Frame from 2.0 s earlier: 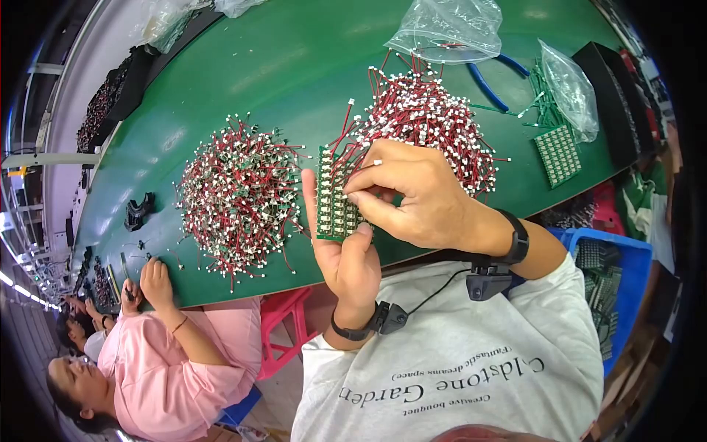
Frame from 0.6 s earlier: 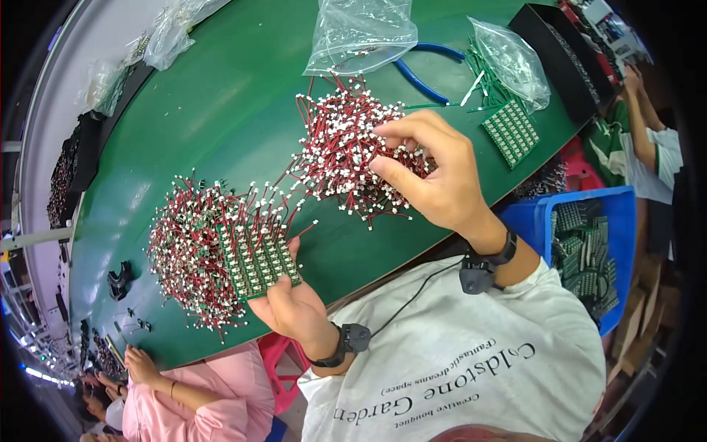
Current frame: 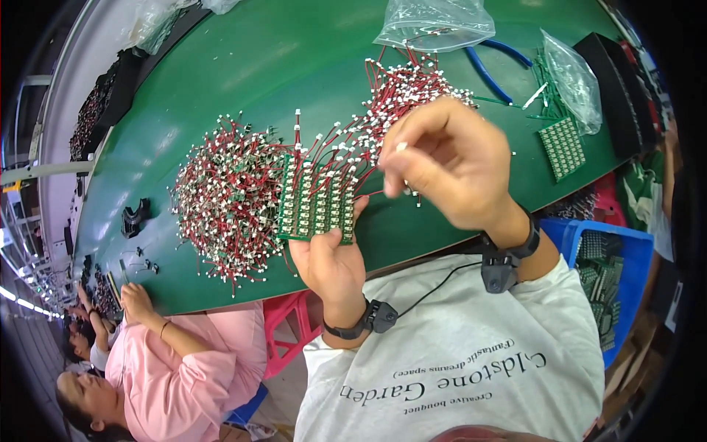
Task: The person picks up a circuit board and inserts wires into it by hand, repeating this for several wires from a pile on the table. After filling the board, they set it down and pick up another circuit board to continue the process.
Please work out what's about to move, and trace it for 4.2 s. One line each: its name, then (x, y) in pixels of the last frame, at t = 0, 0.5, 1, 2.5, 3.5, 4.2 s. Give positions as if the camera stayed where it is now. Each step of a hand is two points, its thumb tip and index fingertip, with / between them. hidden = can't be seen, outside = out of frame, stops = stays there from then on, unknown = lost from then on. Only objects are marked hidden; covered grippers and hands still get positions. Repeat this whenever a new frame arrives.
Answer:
green circuit board: (317, 201) (320, 207) (330, 207) (286, 206) (285, 208) (277, 212)
clear plastic bag: (436, 24) (436, 24) (436, 24) (464, 5) (499, 79) (569, 58)
red wire with white connector: (395, 151) (354, 186) (355, 198) hidden hidden hidden
left hand: (335, 231)/(309, 184) (355, 233)/(313, 184) (357, 238)/(312, 189) (298, 238)/(277, 197) (299, 243)/(276, 201) (293, 242)/(271, 201)
right hand: (398, 164)/(399, 156) (356, 213)/(353, 205) (362, 216)/(359, 204) (490, 13)/outside (498, 58)/(506, 57) (577, 78)/(574, 74)

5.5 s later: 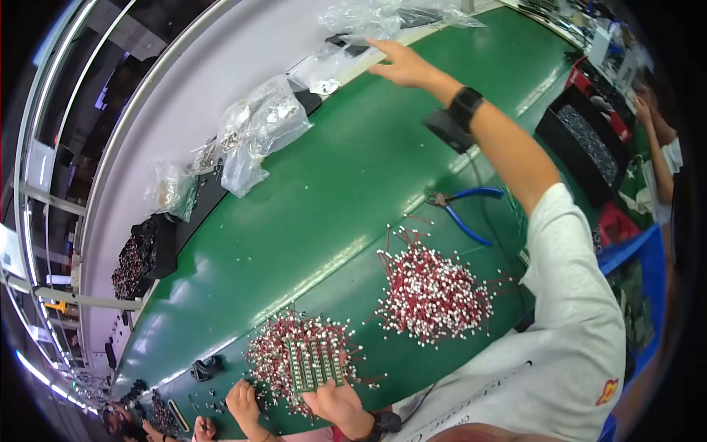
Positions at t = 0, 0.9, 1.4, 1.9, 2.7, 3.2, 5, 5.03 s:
green circuit board: (315, 364) (346, 376) (361, 367) (370, 363) (388, 364) (389, 366) (384, 353) (385, 354)
clear plastic bag: (329, 62) (337, 100) (337, 100) hidden hidden hidden hidden hidden
red wire with white connector: hidden (490, 282) (484, 275) (430, 387) (416, 357) (417, 361) hidden hidden
left hand: (329, 388)/(302, 364) (353, 393)/(338, 371) (369, 385)/(351, 360) (392, 381)/(359, 353) (409, 381)/(387, 359) (409, 377)/(397, 362) (406, 373)/(376, 347) (408, 372)/(378, 346)
right hand: (364, 70)/(362, 40) (491, 264)/(485, 258) (494, 265)/(494, 260) (433, 374)/(428, 372) (416, 365)/(415, 361) (413, 366)/(410, 362) (458, 346)/(452, 343) (454, 351)/(449, 348)

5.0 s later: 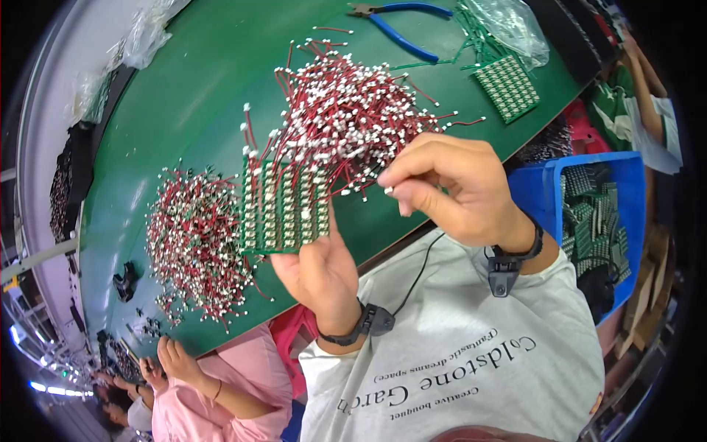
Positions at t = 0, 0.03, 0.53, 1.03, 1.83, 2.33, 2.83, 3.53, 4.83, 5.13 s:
green circuit board: (285, 206) (287, 206) (298, 204) (300, 208) (309, 218) (275, 219) (278, 217) (286, 214) (299, 227) (277, 236)
red wire with white connector: (389, 189) (384, 196) (357, 185) (363, 183) (360, 194) hidden hidden hidden hidden hidden
red wire with white connector: hidden hidden hidden hidden hidden (424, 92) (416, 77) (308, 193) (325, 209) hidden
left hand: (323, 241)/(273, 195) (325, 239)/(276, 193) (341, 236)/(305, 201) (342, 235)/(309, 203) (348, 237)/(326, 207) (319, 253)/(272, 208) (314, 249)/(268, 205) (321, 231)/(250, 206) (332, 238)/(272, 212) (306, 255)/(234, 223)
right hand: (402, 186)/(391, 179) (396, 195)/(386, 186) (357, 207)/(353, 199) (362, 207)/(353, 196) (368, 219)/(360, 208) (438, 80)/(434, 70) (427, 74)/(426, 68) (309, 230)/(302, 230) (334, 239)/(324, 229) (428, 171)/(420, 165)

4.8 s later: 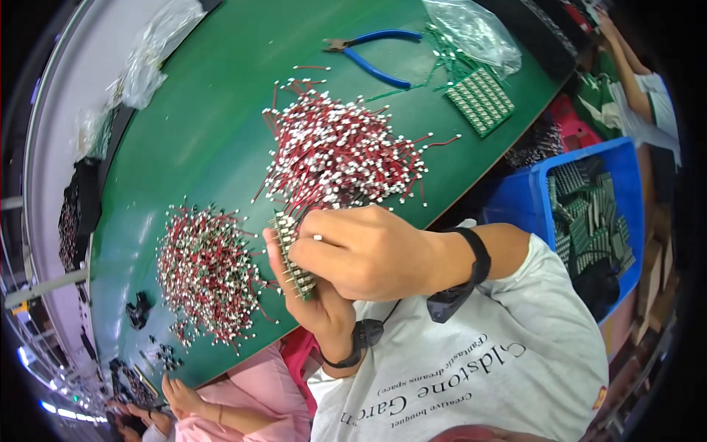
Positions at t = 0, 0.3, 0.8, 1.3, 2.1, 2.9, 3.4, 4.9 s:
green circuit board: (293, 254) (276, 263) (297, 227) (287, 244) (293, 242) (298, 250) (262, 269) (275, 251)
red wire with white connector: (444, 141) (444, 141) (424, 139) (298, 248) (308, 254) (304, 230) hidden hidden
red wire with white connector: hidden hidden hidden hidden hidden hidden (368, 110) (284, 270)
left hand: (323, 262)/(268, 242) (302, 279)/(237, 253) (312, 259)/(269, 213) (308, 249)/(262, 223) (312, 246)/(260, 218) (334, 245)/(270, 227) (269, 269)/(221, 253) (298, 250)/(249, 230)
right hand: (321, 263)/(309, 255) (397, 197)/(386, 194) (444, 139)/(442, 137) (305, 256)/(299, 255) (309, 256)/(307, 253) (318, 267)/(329, 260) (376, 121)/(375, 103) (298, 270)/(293, 269)

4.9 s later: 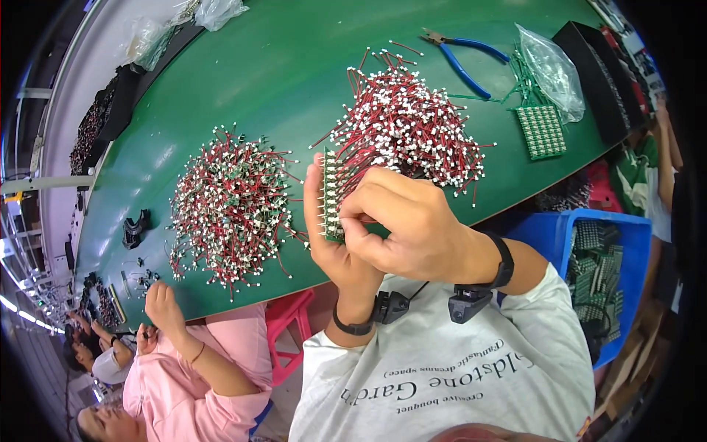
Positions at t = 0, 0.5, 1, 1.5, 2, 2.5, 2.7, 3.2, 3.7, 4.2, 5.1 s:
green circuit board: (331, 197) (344, 201) (290, 211) (299, 204) (279, 177) (288, 165) (291, 165) (295, 165) (292, 173) (261, 191) (275, 190)
red wire with white connector: hidden hidden hidden (407, 57) (329, 56) (301, 180) (302, 183) (307, 192) (309, 198) hidden hidden
left hand: (357, 203)/(309, 168) (377, 206)/(312, 176) (298, 213)/(254, 188) (305, 205)/(263, 180) (300, 177)/(261, 154) (320, 162)/(260, 146) (322, 162)/(265, 144) (321, 170)/(267, 145) (330, 169)/(264, 154) (274, 197)/(228, 176) (284, 194)/(241, 173)
right hand: (356, 220)/(354, 216) (371, 224)/(366, 217) (433, 104)/(434, 88) (415, 66)/(415, 63) (340, 67)/(330, 63) (320, 183)/(314, 178) (321, 183)/(317, 179) (324, 191)/(320, 187) (337, 198)/(324, 188) (367, 79)/(362, 66) (350, 80)/(349, 85)

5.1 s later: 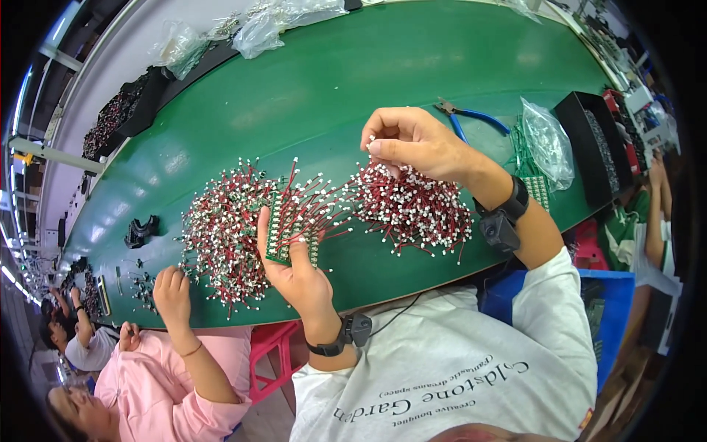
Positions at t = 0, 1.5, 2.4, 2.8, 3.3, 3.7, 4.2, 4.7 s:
green circuit board: (292, 229) (321, 203) (301, 211) (300, 207) (315, 205) (322, 203) (325, 203) (316, 214)
red wire with white connector: (370, 146) (351, 204) (338, 203) (329, 219) (339, 205) (353, 201) (357, 201) (345, 224)
left hand: (299, 234)/(264, 209) (346, 212)/(336, 196) (319, 217)/(306, 201) (321, 217)/(308, 201) (338, 210)/(313, 191) (345, 209)/(318, 190) (343, 216)/(309, 184) (334, 230)/(307, 201)
right hand: (372, 149)/(369, 152) (348, 213)/(344, 203) (346, 210)/(337, 190) (344, 225)/(325, 216) (345, 220)/(340, 210) (348, 220)/(339, 206) (357, 219)/(350, 209) (345, 230)/(336, 221)

